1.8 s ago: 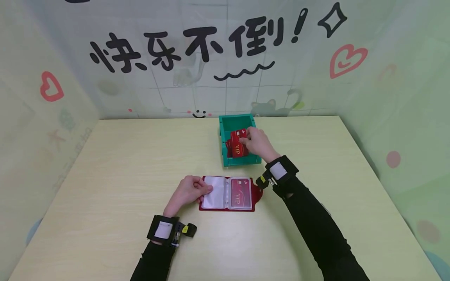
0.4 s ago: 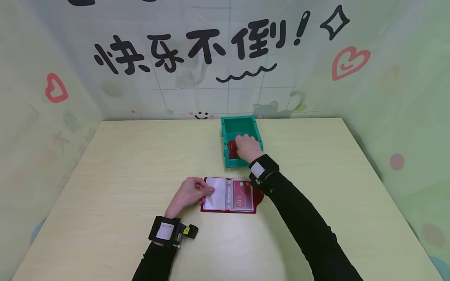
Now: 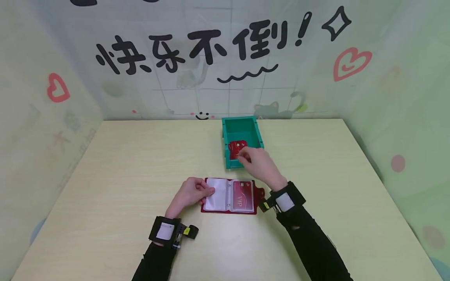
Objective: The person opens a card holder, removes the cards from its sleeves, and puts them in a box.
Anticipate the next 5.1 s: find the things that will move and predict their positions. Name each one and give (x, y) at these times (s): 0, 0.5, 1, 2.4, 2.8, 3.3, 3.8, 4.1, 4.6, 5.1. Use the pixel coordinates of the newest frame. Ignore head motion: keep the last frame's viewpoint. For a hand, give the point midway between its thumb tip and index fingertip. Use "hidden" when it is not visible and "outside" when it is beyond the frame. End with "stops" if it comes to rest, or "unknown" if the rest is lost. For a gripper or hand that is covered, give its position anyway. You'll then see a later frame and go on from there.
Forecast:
red VIP card: (243, 195) (243, 195) (243, 195) (243, 195) (243, 194) (242, 194) (242, 194) (241, 195) (238, 194) (231, 193)
left hand: (209, 190) (209, 184) (227, 187) (230, 187) (230, 185) (230, 185) (228, 188) stops
right hand: (235, 158) (240, 186) (243, 185) (245, 186) (243, 187) stops

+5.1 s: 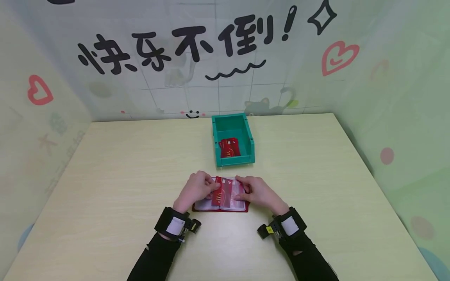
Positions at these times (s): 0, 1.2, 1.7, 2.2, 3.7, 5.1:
red VIP card: (222, 192) (213, 166) (226, 144) (233, 141) (231, 148) (231, 148)
left hand: (216, 185) (207, 155) (219, 135) (231, 135) (230, 170) (222, 182)

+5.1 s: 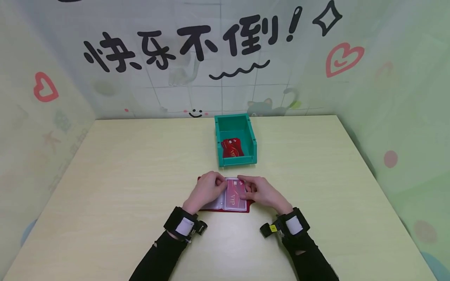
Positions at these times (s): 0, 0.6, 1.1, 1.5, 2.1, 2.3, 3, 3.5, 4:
red VIP card: (236, 194) (236, 194) (236, 194) (236, 194) (236, 193) (235, 192) (226, 193) (218, 190) (218, 175)
left hand: (224, 181) (223, 181) (223, 181) (222, 181) (222, 183) (220, 183) (220, 186) (214, 177) (215, 163)

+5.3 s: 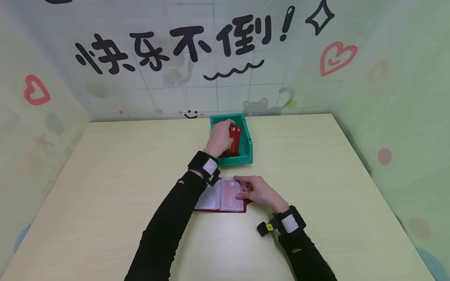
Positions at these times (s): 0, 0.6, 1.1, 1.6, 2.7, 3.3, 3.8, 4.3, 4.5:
left hand: (230, 131) (234, 141) (234, 147) (230, 161) (212, 180) (218, 184) stops

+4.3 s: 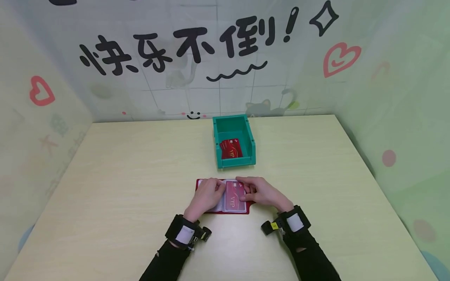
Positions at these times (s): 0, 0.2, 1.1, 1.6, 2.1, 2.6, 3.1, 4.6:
red VIP card: (236, 195) (236, 195) (236, 195) (236, 195) (235, 194) (234, 195) (232, 195) (220, 174)
left hand: (222, 186) (223, 187) (221, 187) (221, 187) (223, 190) (224, 192) (221, 192) (215, 163)

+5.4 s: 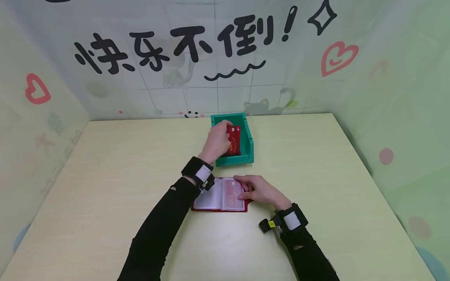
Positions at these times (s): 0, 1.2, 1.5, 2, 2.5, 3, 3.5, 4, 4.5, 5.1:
red VIP card: (233, 140) hidden hidden hidden (225, 151) stops
left hand: (228, 131) (235, 146) (234, 146) (229, 142) (231, 162) (217, 170) (217, 185) stops

